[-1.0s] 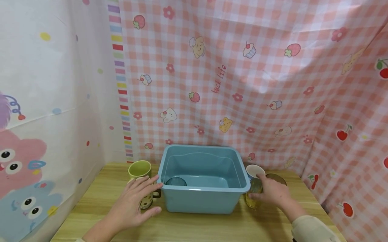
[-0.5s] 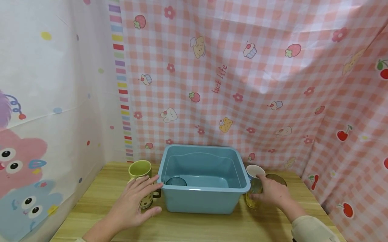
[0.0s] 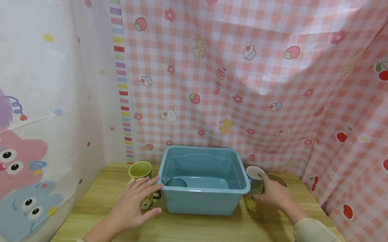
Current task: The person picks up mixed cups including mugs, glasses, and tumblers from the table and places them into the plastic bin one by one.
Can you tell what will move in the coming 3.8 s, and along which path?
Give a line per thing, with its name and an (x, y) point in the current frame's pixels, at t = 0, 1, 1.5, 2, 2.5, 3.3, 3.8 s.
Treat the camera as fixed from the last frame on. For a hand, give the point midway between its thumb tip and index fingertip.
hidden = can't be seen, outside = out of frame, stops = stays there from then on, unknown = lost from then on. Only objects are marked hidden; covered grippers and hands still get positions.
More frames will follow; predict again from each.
translucent yellow glass tumbler: (255, 198) (266, 187) (273, 178) (274, 167) (269, 159) (258, 152) (253, 151)
right hand: (251, 181) (265, 172) (273, 163) (279, 153) (274, 145) (264, 139) (259, 138)

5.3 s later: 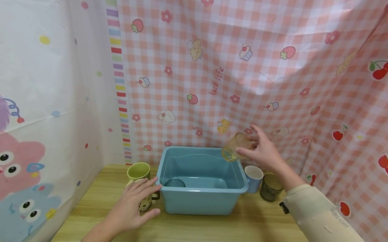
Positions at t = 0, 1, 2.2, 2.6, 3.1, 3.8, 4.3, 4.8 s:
translucent yellow glass tumbler: (235, 147) (223, 147) (210, 148) (206, 149) (203, 151) (196, 155) (189, 160) (187, 163)
right hand: (241, 135) (228, 134) (212, 136) (208, 138) (204, 140) (196, 143) (187, 147) (185, 151)

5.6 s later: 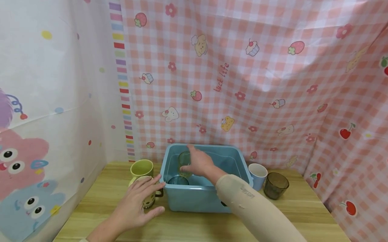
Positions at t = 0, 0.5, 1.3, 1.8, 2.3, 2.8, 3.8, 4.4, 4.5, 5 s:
translucent yellow glass tumbler: (186, 165) (182, 166) (177, 169) (178, 170) (177, 171) (177, 172) (182, 172) stops
right hand: (184, 155) (180, 158) (177, 163) (178, 164) (179, 163) (178, 161) (183, 153) (195, 142) (198, 141) (218, 131)

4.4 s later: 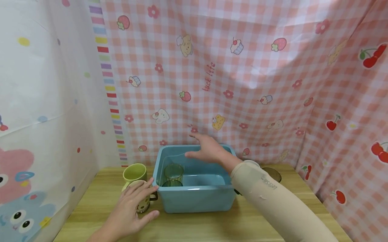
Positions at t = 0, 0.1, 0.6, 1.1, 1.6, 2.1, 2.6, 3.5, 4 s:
right hand: (186, 143) (189, 141) (208, 130) (230, 125) (248, 123) (262, 126) (270, 131) (269, 154) (265, 164)

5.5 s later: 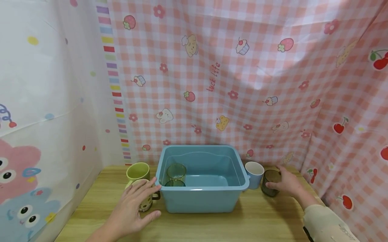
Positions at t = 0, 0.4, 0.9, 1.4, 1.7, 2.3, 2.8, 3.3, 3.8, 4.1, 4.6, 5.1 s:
smoky gray glass tumbler: (272, 183) (271, 182) (275, 183) (280, 181) (283, 180) (288, 172) (289, 166) (289, 161) (285, 159) (282, 158) (278, 155) (273, 154)
right hand: (267, 171) (268, 170) (271, 169) (276, 168) (280, 166) (285, 158) (288, 152) (289, 147) (287, 145) (285, 144) (281, 142) (275, 140)

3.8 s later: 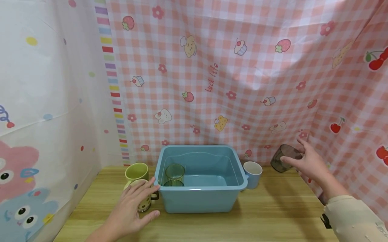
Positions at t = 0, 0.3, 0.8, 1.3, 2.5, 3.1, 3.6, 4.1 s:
smoky gray glass tumbler: (283, 159) (280, 157) (276, 155) (271, 154) (253, 151) (244, 153) (238, 155) (235, 158)
right hand: (285, 145) (283, 143) (278, 142) (272, 140) (254, 139) (245, 140) (239, 142) (237, 144)

